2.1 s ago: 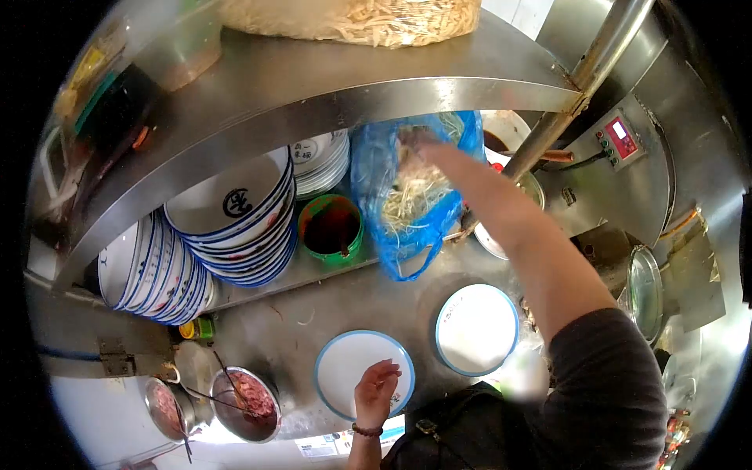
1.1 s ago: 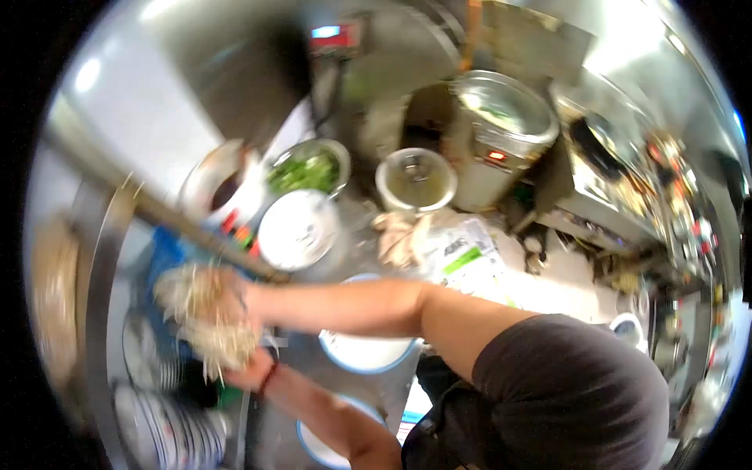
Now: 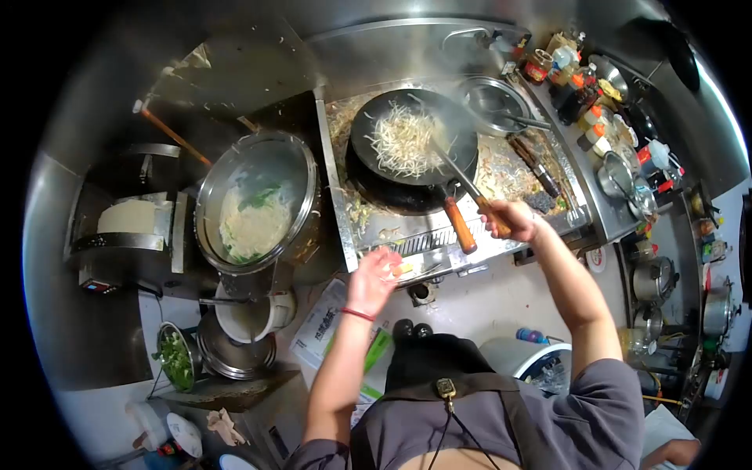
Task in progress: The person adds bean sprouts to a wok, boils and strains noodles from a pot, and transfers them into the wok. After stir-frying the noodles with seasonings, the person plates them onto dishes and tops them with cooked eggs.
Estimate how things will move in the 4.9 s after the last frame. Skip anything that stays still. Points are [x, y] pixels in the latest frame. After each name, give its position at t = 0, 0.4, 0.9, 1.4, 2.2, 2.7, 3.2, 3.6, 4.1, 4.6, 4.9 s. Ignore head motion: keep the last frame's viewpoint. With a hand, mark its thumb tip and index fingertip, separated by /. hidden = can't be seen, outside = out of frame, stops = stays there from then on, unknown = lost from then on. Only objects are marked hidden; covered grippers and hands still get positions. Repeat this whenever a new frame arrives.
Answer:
black wok with wooden handle: [414, 139] [412, 142] [417, 154] [413, 149] [417, 148] [412, 141] stops
long wok ladle with wooden grip: [463, 180] [475, 170] [524, 172] [511, 142] [539, 150] [614, 111] [615, 166] [627, 160] [623, 156] [615, 148] [622, 155]
small metal seasoning spoon: hidden hidden hidden hidden hidden hidden hidden [649, 153] [641, 148] [621, 151] [647, 144]
handful of bean sprouts: [403, 139] [410, 143] [432, 154] [419, 151] [420, 151] [408, 142] stops
left hand: [372, 253]/[388, 250] [464, 233]/[472, 233] [499, 227]/[495, 229] [489, 207]/[487, 212] [487, 211]/[482, 215] [633, 171]/[630, 164] [640, 195]/[639, 191] [645, 177]/[643, 174] [643, 174]/[640, 172] [634, 171]/[629, 167] [641, 174]/[638, 172]
right hand: [492, 198]/[482, 211] [530, 206]/[525, 197] [591, 183]/[578, 171] [561, 189]/[554, 173] [593, 211]/[581, 205] [646, 167]/[645, 160] [643, 164]/[641, 162] [653, 159]/[650, 157] [651, 158]/[648, 156] [630, 154]/[626, 154] [648, 145]/[647, 146]

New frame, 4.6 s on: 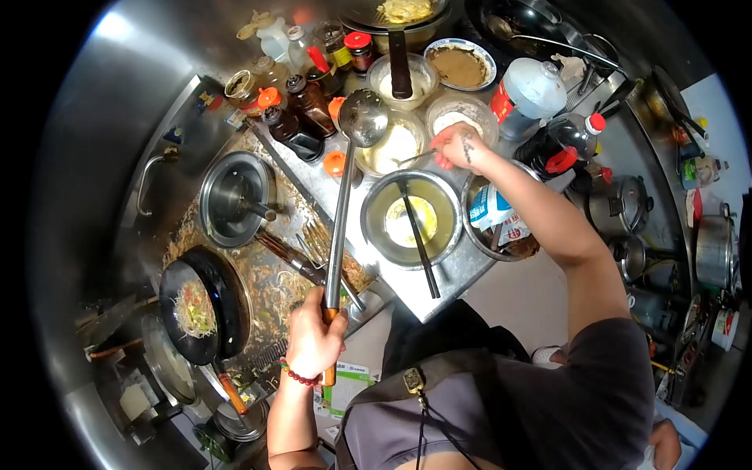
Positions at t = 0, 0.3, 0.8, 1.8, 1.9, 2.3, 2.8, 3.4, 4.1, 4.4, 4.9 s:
black wok with wooden handle: [192, 313] [192, 313] [192, 313] [192, 313] [192, 313] [193, 312] [197, 334] [195, 338] [192, 321] [193, 322] [193, 332]
long wok ladle with wooden grip: [340, 223] [356, 234] [378, 220] [217, 356] [205, 365] [195, 353] [195, 351] [224, 362] [211, 297] [188, 351] [211, 359]
small metal seasoning spoon: [414, 156] [481, 101] [462, 85] hidden hidden hidden hidden hidden hidden hidden hidden
handful of bean sprouts: [194, 308] [194, 308] [194, 308] [194, 308] [194, 308] [188, 311] [192, 323] [208, 341] [196, 317] [196, 317] [200, 331]
left hand: [341, 315]/[333, 306] [344, 332]/[339, 327] [358, 327]/[359, 317] [266, 398]/[262, 378] [252, 392]/[243, 379] [230, 393]/[233, 389] [233, 416]/[236, 417] [227, 419]/[230, 419] [220, 402]/[222, 402] [221, 401]/[223, 401] [225, 418]/[227, 418]
right hand: [438, 149]/[432, 150] [482, 104]/[482, 105] [476, 86]/[472, 87] [272, 407]/[269, 397] [256, 405]/[256, 396] [233, 374]/[229, 364] [226, 367]/[219, 349] [258, 376]/[242, 363] [245, 320]/[249, 321] [230, 383]/[231, 375] [240, 369]/[225, 354]

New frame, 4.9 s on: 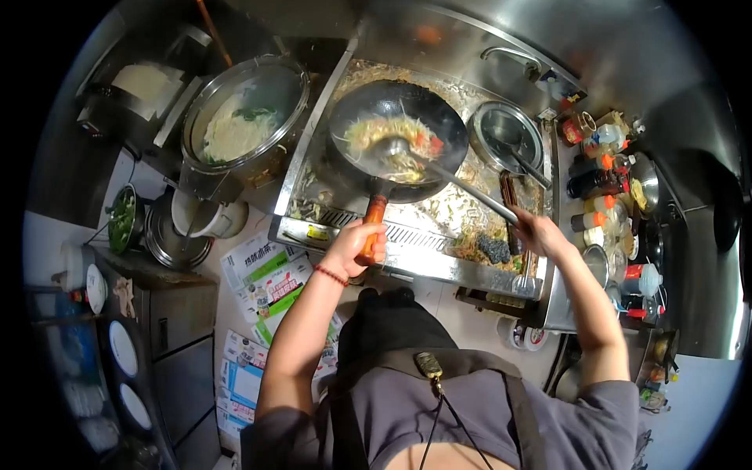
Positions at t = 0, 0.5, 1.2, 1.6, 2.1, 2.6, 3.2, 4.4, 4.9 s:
long wok ladle with wooden grip: [456, 182] [441, 182] [516, 162] [510, 175] [467, 230] [486, 149] [472, 161] [411, 146] [395, 143]
handful of bean sprouts: [391, 143] [400, 125] [401, 130] [399, 132] [383, 142] [393, 131] stops
left hand: [384, 233]/[379, 237] [393, 223]/[389, 225] [389, 211]/[385, 216] [388, 214]/[385, 217] [372, 249]/[367, 253] [380, 235]/[376, 237] [389, 218]/[386, 219] [302, 290]/[303, 289] [188, 305]/[189, 304]
right hand: [521, 231]/[517, 208] [488, 246]/[485, 236] [527, 234]/[518, 238] [525, 225]/[510, 225] [529, 286]/[528, 264] [533, 231]/[528, 222] [498, 220]/[496, 215] [421, 176]/[424, 160] [170, 255]/[164, 253]

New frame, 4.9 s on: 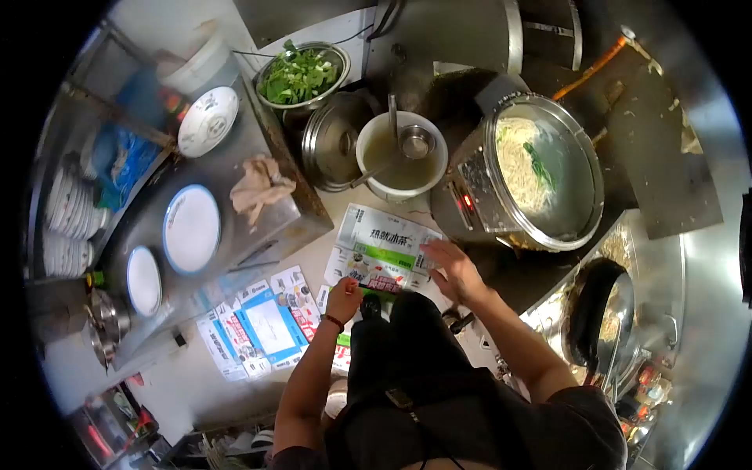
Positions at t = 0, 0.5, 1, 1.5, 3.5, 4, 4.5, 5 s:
large mesh strainer with steel handle: [392, 123] [392, 123] [412, 151] [445, 153] [561, 187] [622, 192] [608, 203] [569, 198]
steel dipper with long handle: [399, 153] [399, 153] [395, 167] [363, 170] [516, 115] [520, 118] [564, 114] [564, 103]
portion of boiled noodles: [523, 164] [523, 164] [523, 164] [523, 164] [572, 175] [614, 165] [600, 175] [585, 181]
left hand: [361, 291]/[358, 286] [363, 187]/[351, 174] [388, 194]/[382, 194] [358, 182]/[355, 174] [482, 151]/[492, 151] [526, 160]/[523, 151] [570, 137]/[571, 137] [557, 132]/[557, 115]
right hand: [435, 268]/[429, 257] [383, 116]/[380, 112] [421, 137]/[420, 136] [518, 261]/[531, 252] [552, 243]/[551, 244] [643, 291]/[636, 279] [621, 289]/[613, 277] [557, 274]/[551, 267]

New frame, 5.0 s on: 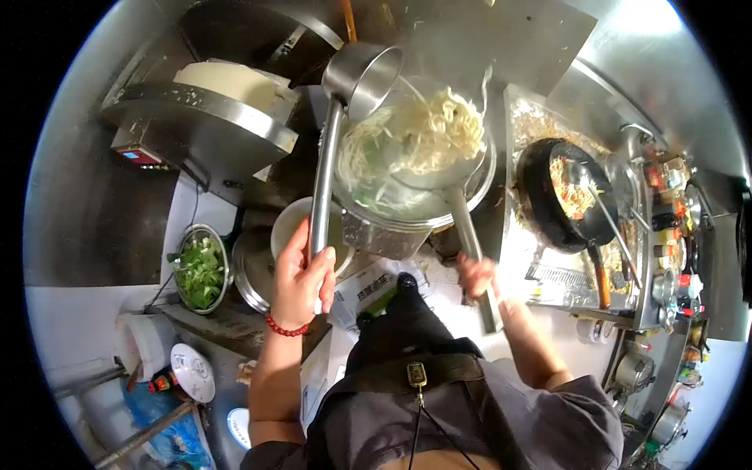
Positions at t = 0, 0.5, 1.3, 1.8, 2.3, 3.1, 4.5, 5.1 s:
large mesh strainer with steel handle: [441, 164] [413, 198] [304, 256] [315, 250] [308, 243] [285, 275] [453, 223] [438, 246]
steel dipper with long handle: [341, 129] [274, 272] [235, 317] [273, 308] [280, 307] [275, 333] [401, 201] [333, 439]
portion of boiled noodles: [441, 129] [402, 178] [301, 251] [314, 243] [304, 233] [279, 246] [432, 187] [428, 210]
left hand: [331, 252]/[324, 214] [286, 354]/[288, 346] [266, 365]/[264, 364] [291, 362]/[292, 352] [288, 358]/[292, 348] [272, 350]/[285, 333] [394, 276]/[396, 239] [370, 459]/[355, 449]
right hand: [474, 268]/[465, 265] [470, 295]/[458, 293] [337, 290]/[342, 291] [334, 282]/[339, 285] [349, 295]/[351, 290] [388, 378]/[382, 370] [505, 280]/[502, 282] [477, 268]/[481, 272]

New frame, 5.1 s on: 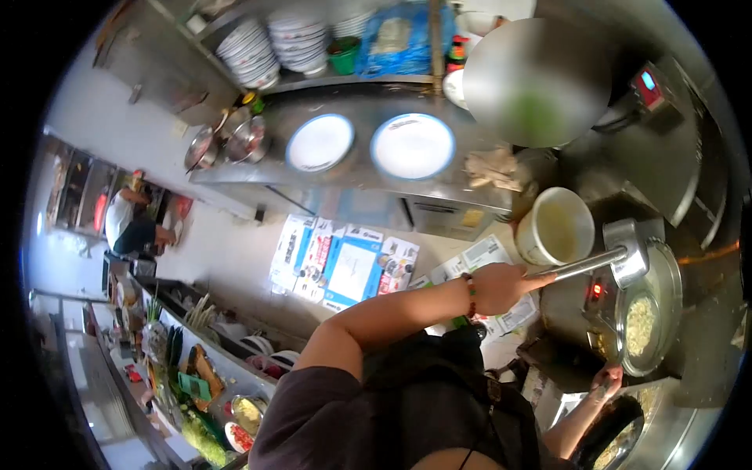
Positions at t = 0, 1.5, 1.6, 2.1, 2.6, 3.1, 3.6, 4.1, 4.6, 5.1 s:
large mesh strainer with steel handle: [635, 335] [408, 120] [412, 116] [644, 222] [643, 327] [653, 305] [656, 292] [665, 306] [663, 299] [663, 296]
steel dipper with long handle: [602, 258] [356, 136] [354, 134] [451, 127] [591, 228] [571, 230] [589, 231] [602, 218] [611, 225] [581, 231]
portion of boiled noodles: [639, 325] [420, 142] stops
left hand: [517, 294]/[550, 277] [347, 201]/[349, 188] [346, 202]/[348, 188] [385, 212]/[395, 198] [560, 250]/[559, 248] [557, 242]/[557, 244] [565, 230]/[572, 241] [571, 210]/[578, 220] [584, 221]/[590, 233] [564, 230]/[567, 236]
right hand: [616, 369]/[614, 372] [416, 236]/[424, 230] [418, 238]/[429, 233] [558, 361]/[569, 360] [635, 325]/[637, 331] [651, 339]/[649, 333] [644, 313]/[643, 315] [650, 322]/[650, 326] [648, 335]/[646, 328] [650, 325]/[648, 320]

